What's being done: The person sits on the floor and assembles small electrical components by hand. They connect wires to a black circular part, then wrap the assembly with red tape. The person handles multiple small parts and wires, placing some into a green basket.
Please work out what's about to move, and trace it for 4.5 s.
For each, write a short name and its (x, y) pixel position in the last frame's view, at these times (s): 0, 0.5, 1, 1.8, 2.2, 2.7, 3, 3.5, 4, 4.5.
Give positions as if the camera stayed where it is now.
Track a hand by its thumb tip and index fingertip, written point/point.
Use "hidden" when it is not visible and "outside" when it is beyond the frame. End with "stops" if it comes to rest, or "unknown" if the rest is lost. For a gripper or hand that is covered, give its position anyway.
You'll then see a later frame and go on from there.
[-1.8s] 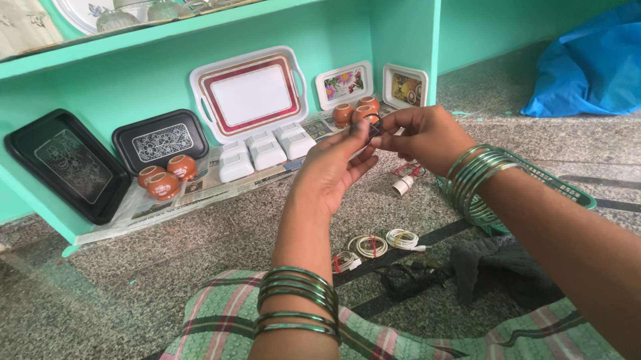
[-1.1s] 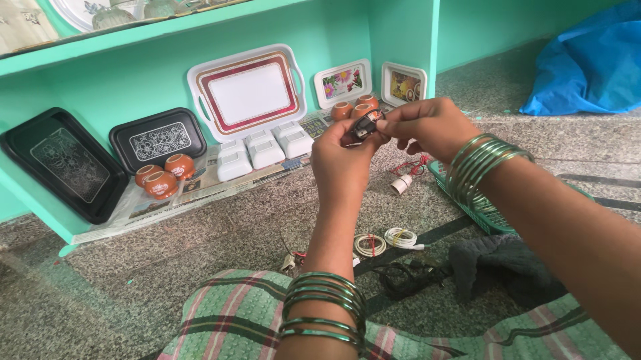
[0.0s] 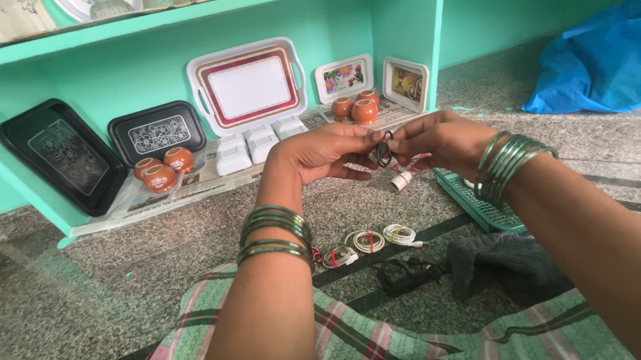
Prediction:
coiled black cable with red band: (383, 151) (379, 125) (379, 123) (383, 115) (384, 113) (374, 119) (368, 125) (359, 120) (357, 120) (378, 110)
left hand: (379, 133)/(385, 151) (366, 123)/(377, 121) (362, 116)/(379, 125) (378, 115)/(380, 113) (377, 109)/(377, 115) (363, 105)/(365, 115) (357, 114)/(366, 122) (344, 109)/(363, 125) (345, 110)/(358, 123) (369, 107)/(372, 104)
right hand: (396, 146)/(391, 150) (398, 121)/(398, 128) (398, 119)/(396, 125) (398, 120)/(395, 123) (393, 123)/(404, 112) (382, 138)/(396, 124) (387, 133)/(392, 129) (393, 132)/(393, 129) (395, 120)/(387, 131) (399, 103)/(393, 83)

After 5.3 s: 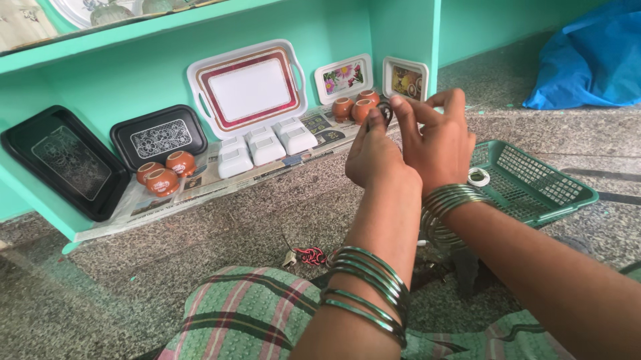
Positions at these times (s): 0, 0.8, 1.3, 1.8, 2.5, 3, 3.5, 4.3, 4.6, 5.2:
coiled black cable with red band: (384, 116) (386, 106) (387, 115) (395, 129) (413, 143) (417, 115) (418, 106) (408, 83) (408, 60) (412, 57)
left hand: (373, 112)/(376, 109) (376, 109)/(379, 105) (379, 110)/(387, 97) (400, 143)/(396, 103) (398, 134)/(397, 132) (411, 116)/(408, 111) (420, 110)/(408, 102) (424, 99)/(407, 76) (421, 83)/(400, 52) (421, 79)/(404, 56)
right hand: (392, 104)/(398, 101) (391, 109)/(387, 117) (397, 102)/(397, 108) (403, 115)/(392, 126) (416, 122)/(403, 134) (425, 102)/(413, 111) (430, 97)/(421, 102) (432, 76)/(413, 80) (432, 61)/(414, 60) (440, 36)/(423, 50)

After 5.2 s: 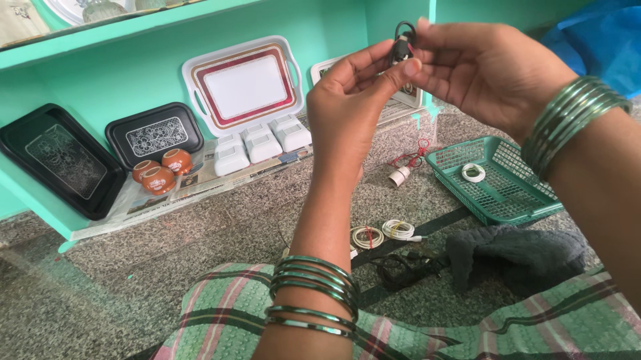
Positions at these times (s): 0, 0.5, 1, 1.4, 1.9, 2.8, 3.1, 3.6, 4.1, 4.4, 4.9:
coiled black cable with red band: (403, 47) (404, 51) (398, 56) (399, 68) (399, 72) (393, 72) (398, 69) (402, 66) (395, 63) (394, 69) (396, 73)
left hand: (411, 68)/(395, 47) (391, 65)/(385, 47) (373, 66)/(384, 67) (378, 81)/(380, 65) (381, 81)/(384, 61) (373, 85)/(375, 67) (375, 81)/(381, 64) (381, 77)/(383, 64) (378, 80)/(365, 49) (370, 81)/(364, 50) (374, 70)/(372, 59)
right hand: (429, 25)/(413, 39) (434, 30)/(420, 39) (429, 47)/(421, 45) (439, 54)/(419, 48) (427, 55)/(414, 59) (433, 44)/(417, 52) (430, 51)/(417, 51) (435, 49)/(423, 47) (435, 46)/(424, 43) (429, 54)/(422, 51) (429, 67)/(418, 53)

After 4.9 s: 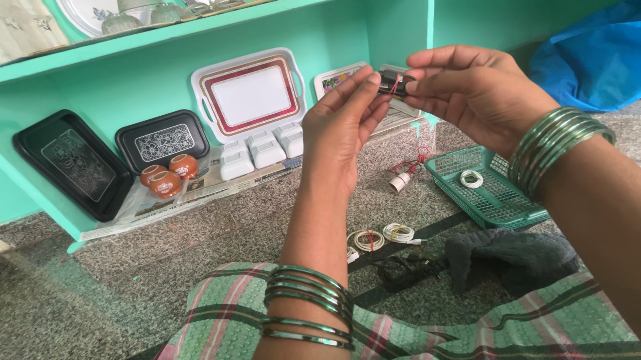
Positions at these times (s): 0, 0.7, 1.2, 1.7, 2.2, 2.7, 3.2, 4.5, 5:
left hand: (374, 80)/(373, 70) (375, 86)/(369, 71) (376, 85)/(362, 58) (375, 83)/(375, 72) (382, 93)/(376, 78) (386, 92)/(382, 83) (374, 93)/(372, 84) (381, 79)/(382, 74) (379, 80)/(384, 78)
right hand: (426, 78)/(415, 65) (424, 76)/(414, 73) (428, 65)/(415, 60) (422, 74)/(411, 62) (417, 83)/(406, 72) (414, 86)/(403, 76) (424, 90)/(414, 69) (402, 81)/(397, 61) (410, 74)/(404, 58)

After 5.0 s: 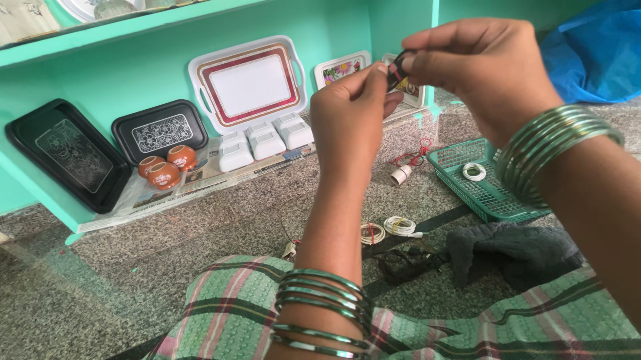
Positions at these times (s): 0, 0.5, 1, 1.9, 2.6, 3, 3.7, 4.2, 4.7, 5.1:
coiled black cable with red band: (398, 70) (411, 64) (406, 64) (410, 66) (408, 61) (408, 67) (404, 70) (397, 55) stops
left hand: (384, 68)/(390, 66) (406, 79)/(404, 45) (399, 78)/(398, 55) (406, 77)/(403, 67) (416, 82)/(401, 52) (416, 83)/(404, 53) (413, 88)/(404, 57) (376, 53)/(390, 64) (371, 57)/(398, 77) (377, 61)/(396, 67)
right hand: (417, 61)/(411, 45) (443, 40)/(431, 32) (437, 38)/(425, 32) (430, 45)/(416, 39) (434, 47)/(422, 39) (432, 47)/(419, 45) (431, 50)/(419, 44) (434, 36)/(418, 39) (430, 40)/(420, 45) (431, 40)/(418, 43)

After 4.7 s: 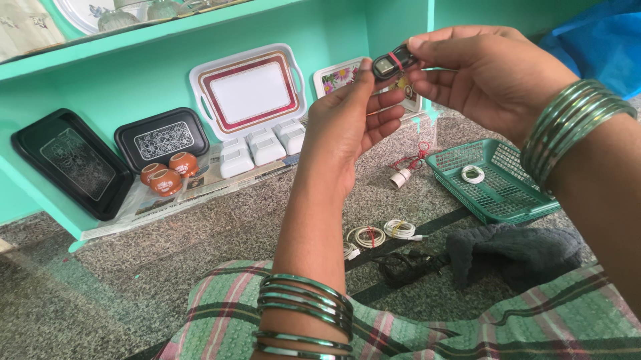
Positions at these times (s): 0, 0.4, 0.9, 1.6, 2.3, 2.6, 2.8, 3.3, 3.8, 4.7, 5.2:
coiled black cable with red band: (395, 62) (394, 63) (398, 54) (405, 57) (391, 65) (391, 63) (393, 65) (394, 76) (393, 82) (383, 70) (371, 72)
left hand: (366, 62)/(393, 81) (372, 66)/(391, 72) (376, 62)/(394, 64) (394, 66)/(403, 65) (380, 76)/(390, 73) (380, 74)/(389, 70) (382, 74)/(391, 68) (385, 90)/(391, 79) (390, 87)/(395, 82) (387, 74)/(372, 54) (378, 70)/(365, 49)
right hand: (424, 45)/(414, 49) (424, 45)/(411, 48) (417, 51)/(406, 52) (425, 59)/(416, 58) (407, 73)/(405, 71) (406, 68)/(404, 62) (407, 58)/(405, 61) (398, 77)/(395, 82) (400, 71)/(395, 77) (415, 56)/(401, 56) (406, 67)/(393, 62)

